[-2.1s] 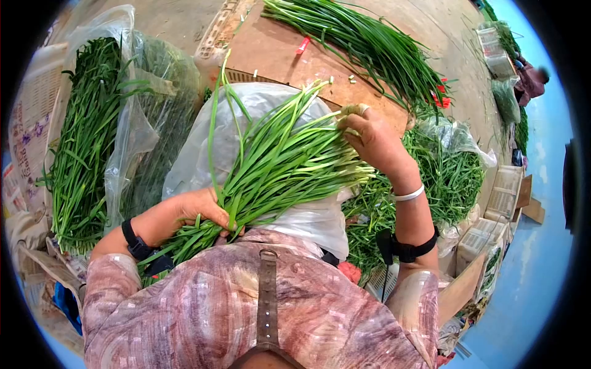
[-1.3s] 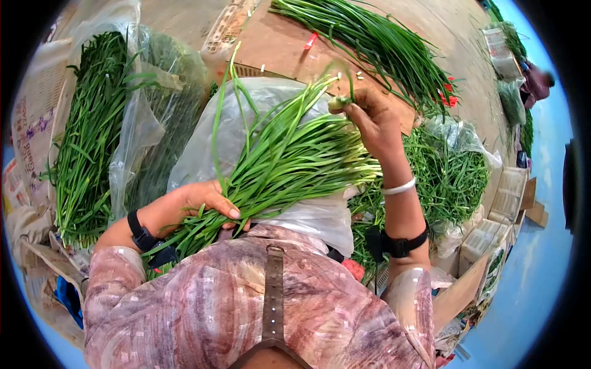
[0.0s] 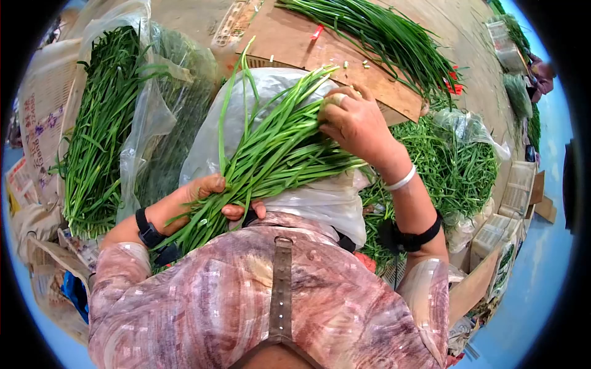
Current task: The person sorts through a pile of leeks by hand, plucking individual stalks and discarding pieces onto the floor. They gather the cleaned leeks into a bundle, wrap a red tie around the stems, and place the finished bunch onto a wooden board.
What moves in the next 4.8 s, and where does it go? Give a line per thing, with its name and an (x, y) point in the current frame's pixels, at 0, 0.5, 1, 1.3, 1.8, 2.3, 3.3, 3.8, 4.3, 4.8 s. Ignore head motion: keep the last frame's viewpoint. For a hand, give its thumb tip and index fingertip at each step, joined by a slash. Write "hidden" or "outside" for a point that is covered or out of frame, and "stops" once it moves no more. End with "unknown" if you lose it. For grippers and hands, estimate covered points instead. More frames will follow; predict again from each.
bunch of green leeks: (275, 155) (273, 146) (279, 146) (278, 146) (276, 149) (280, 150) (253, 157) (199, 105) (516, 129) (441, 80)
left hand: (227, 184)/(266, 186) (224, 190)/(272, 186) (227, 192)/(267, 191) (227, 191)/(267, 188) (225, 190)/(262, 193) (230, 190)/(263, 190) (235, 213)/(237, 222) outside/(243, 66) outside (399, 92)/(408, 98)
right hand: (324, 127)/(325, 114) (343, 118)/(338, 109) (370, 79)/(365, 81) (464, 116)/(460, 115) (342, 189)/(340, 181) (345, 116)/(345, 100) (229, 191)/(191, 162) (306, 108)/(297, 32) (548, 127)/(540, 71) (468, 44)/(457, 23)

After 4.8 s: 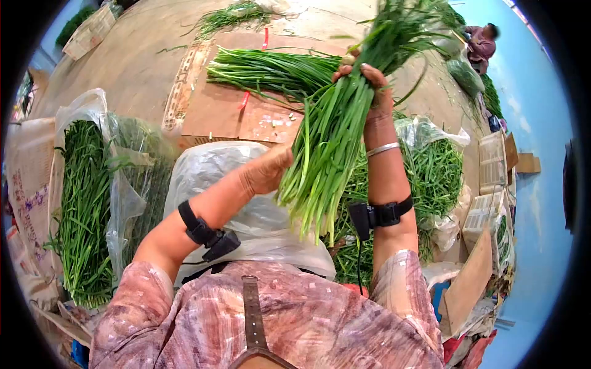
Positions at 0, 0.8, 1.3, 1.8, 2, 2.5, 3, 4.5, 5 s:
bunch of green leeks: (344, 115) (281, 92) (287, 93) (285, 93) (282, 91) (280, 92) (279, 91) (283, 91) (289, 96)
left hand: (292, 151)/(323, 142) (262, 109)/(286, 108) (275, 114)/(295, 115) (286, 125)/(302, 120) (288, 127)/(300, 124) (277, 126)/(296, 125) (273, 125)/(296, 125) (291, 148)/(288, 145) (291, 151)/(290, 144)
right hand: (366, 65)/(354, 48) (310, 62)/(323, 61) (307, 125)/(314, 119) (318, 108)/(322, 100) (300, 107)/(302, 99) (356, 84)/(356, 83) (372, 92)/(367, 91) (308, 49)/(305, 51) (461, 90)/(460, 91)

